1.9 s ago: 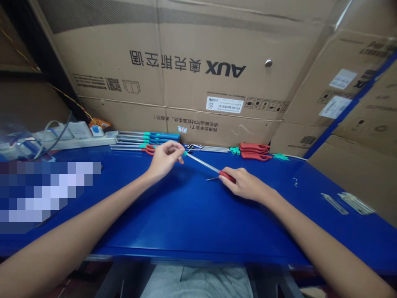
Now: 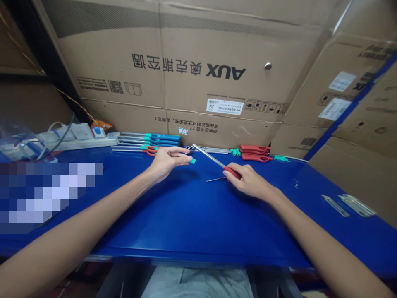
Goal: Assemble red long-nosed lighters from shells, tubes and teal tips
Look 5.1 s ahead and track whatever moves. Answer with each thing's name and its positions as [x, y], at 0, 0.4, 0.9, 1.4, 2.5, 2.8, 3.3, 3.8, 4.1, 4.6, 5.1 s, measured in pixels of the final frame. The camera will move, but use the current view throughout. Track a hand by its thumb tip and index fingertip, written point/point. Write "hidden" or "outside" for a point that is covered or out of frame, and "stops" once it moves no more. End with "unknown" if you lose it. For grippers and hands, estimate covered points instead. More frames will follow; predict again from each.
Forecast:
red long-nosed lighter: [229, 170] [227, 172] [224, 174] [223, 175] [223, 178] [223, 180] [222, 178] stops
teal plastic tip: [193, 161] [189, 153] [185, 151] [186, 152] [182, 147] [181, 145] [181, 146] [184, 151] [184, 151] [184, 153] [182, 156]
left hand: [193, 160]/[190, 152] [188, 152]/[185, 147] [185, 148]/[185, 146] [188, 149]/[186, 150] [186, 148]/[185, 143] [184, 146]/[184, 140] [186, 146]/[185, 142] [187, 150]/[186, 148] [187, 150]/[186, 149] [187, 152]/[186, 152] [185, 155]/[184, 157]
right hand: [224, 173]/[228, 178] [224, 175]/[226, 179] [222, 177]/[225, 182] [221, 178]/[224, 181] [216, 179]/[222, 190] [217, 178]/[220, 187] [215, 178]/[221, 191] [218, 179]/[222, 185] [219, 180]/[222, 184] stops

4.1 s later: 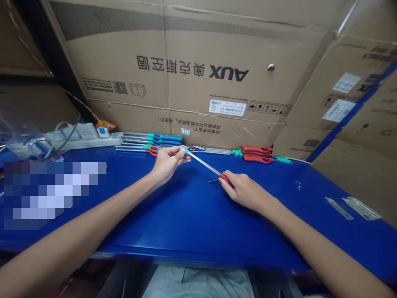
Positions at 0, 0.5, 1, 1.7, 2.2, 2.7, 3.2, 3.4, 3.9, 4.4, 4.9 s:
left hand: [190, 150]/[189, 149] [190, 152]/[188, 153] [188, 155]/[186, 157] [190, 156]/[189, 155] [199, 156]/[196, 151] [195, 147]/[194, 144] [191, 143]/[190, 143] [191, 144]/[189, 145] [191, 147]/[189, 146] [194, 148]/[192, 146] [191, 145]/[190, 145]

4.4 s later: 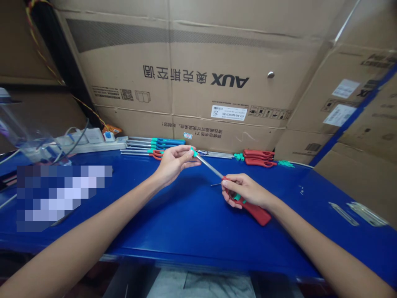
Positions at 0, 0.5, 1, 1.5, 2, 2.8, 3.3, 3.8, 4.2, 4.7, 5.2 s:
red long-nosed lighter: [228, 183] [228, 183] [228, 183] [227, 183] [228, 182] [212, 173] [211, 172] [211, 173] [211, 173] [212, 173] [215, 177]
teal plastic tip: [194, 153] [192, 151] [191, 151] [192, 152] [192, 146] [175, 127] [178, 131] [178, 133] [178, 133] [179, 133] [182, 138]
left hand: [197, 152]/[195, 150] [194, 149]/[193, 149] [194, 150]/[193, 147] [195, 152]/[194, 148] [210, 170]/[213, 163] [208, 162]/[210, 162] [210, 167]/[212, 166] [211, 167]/[212, 167] [210, 168]/[212, 167] [211, 167]/[212, 168] [215, 173]/[216, 172]
right hand: [220, 183]/[226, 193] [220, 183]/[227, 195] [221, 183]/[225, 194] [221, 183]/[225, 194] [221, 180]/[223, 190] [218, 186]/[210, 177] [213, 191]/[214, 189] [213, 192]/[215, 189] [213, 192]/[215, 190] [212, 193]/[213, 190] [215, 190]/[213, 184]

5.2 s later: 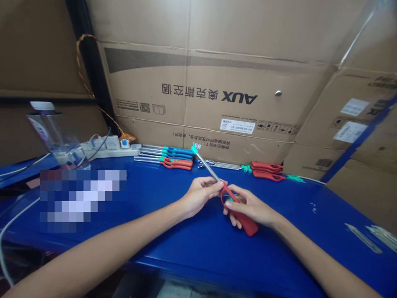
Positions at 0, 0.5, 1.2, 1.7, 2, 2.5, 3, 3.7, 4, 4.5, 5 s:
red long-nosed lighter: [225, 188] [234, 191] [239, 196] [239, 196] [239, 196] [240, 194] [241, 195] [256, 202] [259, 195] [264, 184] [245, 191]
teal plastic tip: [194, 149] [199, 164] [206, 170] [205, 169] [205, 170] [204, 170] [204, 173] [209, 184] [209, 249] [203, 162] [200, 172]
left hand: [226, 184]/[226, 184] [206, 164]/[204, 164] [213, 172]/[210, 172] [212, 171]/[208, 170] [211, 169]/[208, 169] [211, 170]/[207, 170] [209, 170]/[205, 169] [213, 192]/[207, 188] [206, 256]/[193, 259] [212, 166]/[210, 165] [202, 175]/[206, 172]
right hand: [225, 202]/[222, 195] [231, 193]/[238, 203] [232, 194]/[239, 205] [231, 192]/[238, 205] [231, 194]/[238, 206] [232, 191]/[240, 203] [232, 190]/[242, 204] [245, 203]/[258, 215] unknown

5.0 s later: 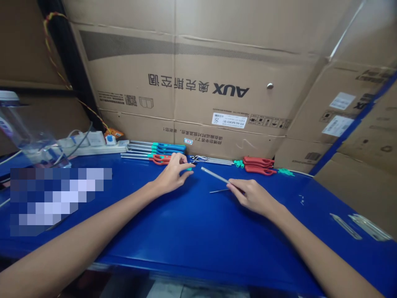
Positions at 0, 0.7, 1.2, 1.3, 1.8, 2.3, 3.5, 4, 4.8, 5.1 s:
red long-nosed lighter: [235, 186] [232, 190] [230, 189] [230, 190] [229, 189] [229, 205] [217, 192] [215, 192] [215, 193] [216, 196]
teal plastic tip: [190, 169] [191, 168] [196, 173] [197, 173] [199, 174] [212, 188] [204, 180] [206, 184] [208, 187] [209, 189]
left hand: [192, 171]/[196, 168] [196, 169]/[191, 168] [199, 168]/[194, 172] [199, 169]/[194, 171] [202, 173]/[198, 171] [211, 184]/[209, 178] [206, 174]/[201, 175] [211, 182]/[208, 183] [213, 185]/[209, 186] [213, 184]/[210, 186]
right hand: [228, 185]/[229, 193] [226, 190]/[226, 198] [224, 190]/[225, 197] [224, 190]/[225, 197] [224, 191]/[221, 196] [218, 191]/[220, 202] [216, 198]/[214, 199] [215, 199]/[210, 199] [214, 198]/[213, 207] [216, 196]/[215, 207]

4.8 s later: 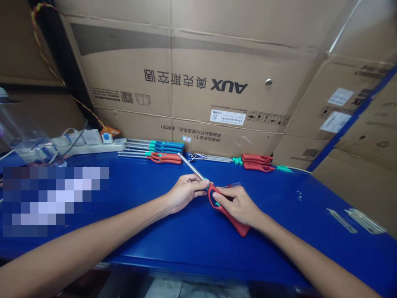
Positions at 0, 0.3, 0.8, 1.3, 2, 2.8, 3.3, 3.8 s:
red long-nosed lighter: [214, 190] [215, 193] [217, 192] [214, 193] [220, 190] [211, 184] [210, 184] [206, 186]
teal plastic tip: [207, 185] [208, 186] [209, 184] [207, 181] [211, 185] [202, 177] [200, 173] [198, 174]
left hand: [212, 182]/[208, 183] [212, 181]/[209, 183] [213, 184]/[215, 184] [213, 182]/[214, 182] [217, 190]/[215, 188] [212, 183]/[209, 179] [206, 181]/[204, 172] [202, 183]/[206, 174]
right hand: [213, 195]/[212, 204] [215, 193]/[214, 204] [220, 193]/[213, 201] [214, 188]/[213, 202] [220, 194]/[220, 197] [219, 196]/[216, 191] [219, 190]/[209, 189] [225, 203]/[202, 193]

